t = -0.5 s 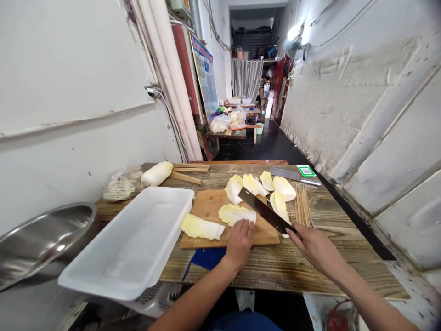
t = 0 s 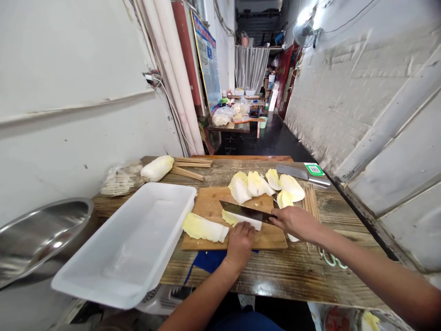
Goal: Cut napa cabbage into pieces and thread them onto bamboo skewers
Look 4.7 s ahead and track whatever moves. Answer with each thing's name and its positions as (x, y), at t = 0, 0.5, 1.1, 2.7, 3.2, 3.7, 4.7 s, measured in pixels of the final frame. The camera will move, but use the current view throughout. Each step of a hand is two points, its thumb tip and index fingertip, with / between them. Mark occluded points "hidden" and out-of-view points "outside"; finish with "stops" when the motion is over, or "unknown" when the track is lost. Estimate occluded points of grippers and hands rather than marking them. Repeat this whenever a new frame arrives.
black cleaver: (245, 212) (244, 211) (258, 216) hidden hidden (342, 248) (316, 238)
napa cabbage leaf: (241, 220) (241, 220) (241, 218) (293, 215) (287, 207) stops
napa cabbage leaf: (239, 188) (239, 188) (239, 188) (239, 188) (241, 184) (249, 184) (242, 211)
left hand: (249, 233)/(254, 228) (249, 234)/(253, 229) (250, 234)/(254, 228) (297, 221)/(295, 221) (242, 199)/(244, 189) (230, 179)/(233, 171) (249, 210)/(259, 199)
right hand: (271, 218)/(276, 221) (271, 216)/(274, 219) (284, 224)/(288, 226) unknown

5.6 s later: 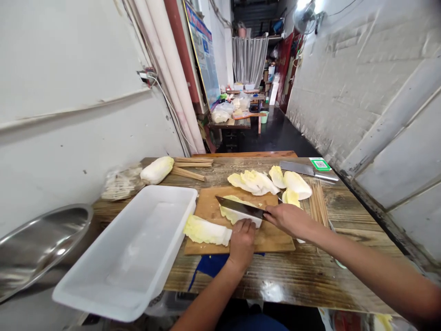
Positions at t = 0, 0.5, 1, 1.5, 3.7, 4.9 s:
black cleaver: (240, 208) (241, 207) (271, 216) (310, 228) hidden hidden
napa cabbage leaf: (239, 214) (239, 214) (239, 216) (246, 214) (306, 217) (298, 203)
napa cabbage leaf: (238, 181) (238, 181) (238, 181) (238, 181) (238, 181) (222, 186)
cut cabbage leaf half: hidden hidden hidden (222, 208) (209, 232) (209, 232)
left hand: (251, 231)/(256, 224) (252, 230)/(256, 225) (253, 230)/(254, 225) (236, 225)/(242, 215) (318, 225)/(316, 226) (243, 206)/(243, 199)

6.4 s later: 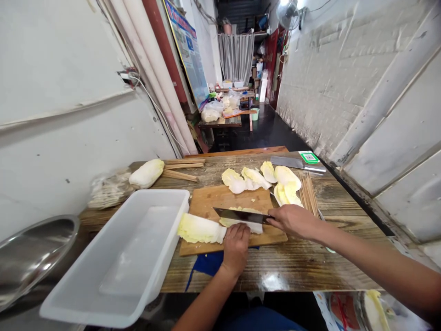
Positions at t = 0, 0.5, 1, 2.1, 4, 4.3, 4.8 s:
black cleaver: (240, 215) (240, 215) (242, 217) (322, 225) (342, 231) (304, 216) (245, 208)
napa cabbage leaf: (240, 222) (241, 224) (242, 225) (293, 190) stops
napa cabbage leaf: (233, 180) (233, 180) (233, 180) (233, 180) (235, 180) (242, 210) (240, 218)
cut cabbage leaf strip: hidden hidden hidden (205, 205) (199, 217) stops
left hand: (246, 234)/(251, 229) (246, 234)/(251, 229) (246, 235)/(251, 228) (213, 217)/(218, 209) (233, 187)/(235, 188) (252, 221)/(253, 221) (249, 231)/(254, 225)
right hand: (269, 220)/(274, 222) (269, 217)/(272, 217) (270, 217)/(275, 218) (350, 265)/(356, 276) (385, 285)/(365, 270) (337, 250)/(337, 254) (275, 215)/(282, 217)

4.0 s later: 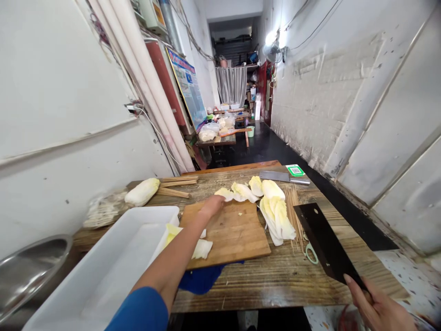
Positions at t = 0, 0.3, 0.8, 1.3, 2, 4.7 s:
black cleaver: (324, 241) (283, 226) (229, 222) (227, 223) (222, 223) (326, 249)
napa cabbage leaf: (223, 195) (228, 224) (226, 232) (227, 232) (227, 232) (276, 208)
napa cabbage leaf: (240, 192) (240, 192) (240, 192) (240, 192) (240, 192) (206, 184)
left hand: (221, 202)/(224, 203) (237, 235)/(238, 235) (233, 244)/(239, 238) (234, 243)/(239, 236) (235, 244)/(240, 239) (206, 186)/(205, 186)
right hand: (365, 295)/(347, 282) (310, 259)/(314, 264) (255, 226)/(263, 229) (251, 224)/(257, 227) (247, 225)/(252, 226) (355, 298)/(352, 287)

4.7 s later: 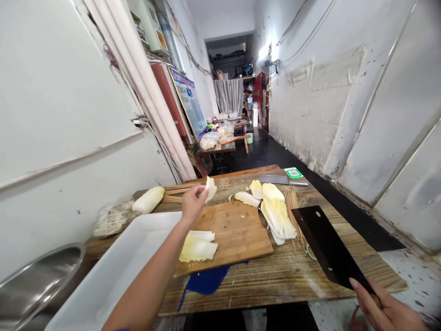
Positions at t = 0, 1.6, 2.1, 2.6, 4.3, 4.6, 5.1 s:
black cleaver: (325, 245) (232, 225) (232, 226) (250, 229) hidden hidden hidden
napa cabbage leaf: (209, 188) (232, 232) (231, 232) (230, 230) (275, 211) stops
napa cabbage leaf: (246, 198) (246, 198) (246, 198) (246, 198) (249, 198) (249, 200) (231, 208)
left hand: (210, 190)/(209, 191) (239, 244)/(244, 239) (240, 244)/(243, 239) (240, 244)/(243, 239) (253, 200)/(257, 198) (248, 199)/(249, 199) (227, 201)/(229, 202)
right hand: (354, 289)/(352, 280) (254, 229)/(260, 233) (251, 229)/(257, 230) (279, 236)/(286, 240) unknown

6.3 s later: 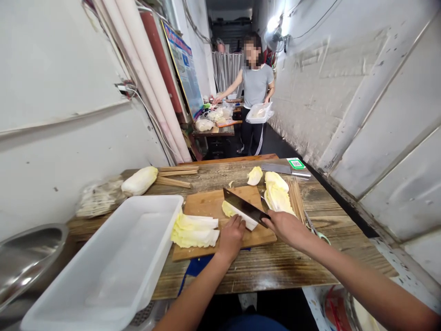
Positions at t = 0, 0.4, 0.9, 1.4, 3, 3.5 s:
black cleaver: hidden (243, 206) hidden hidden (337, 241) hidden
napa cabbage leaf: (239, 214) (239, 217) (239, 215) (236, 212) (279, 208) (277, 209)
left hand: (242, 226)/(244, 220) (241, 227)/(244, 221) (241, 229)/(246, 222) (239, 227)/(244, 222) (283, 216)/(285, 215) (252, 185)/(252, 185)

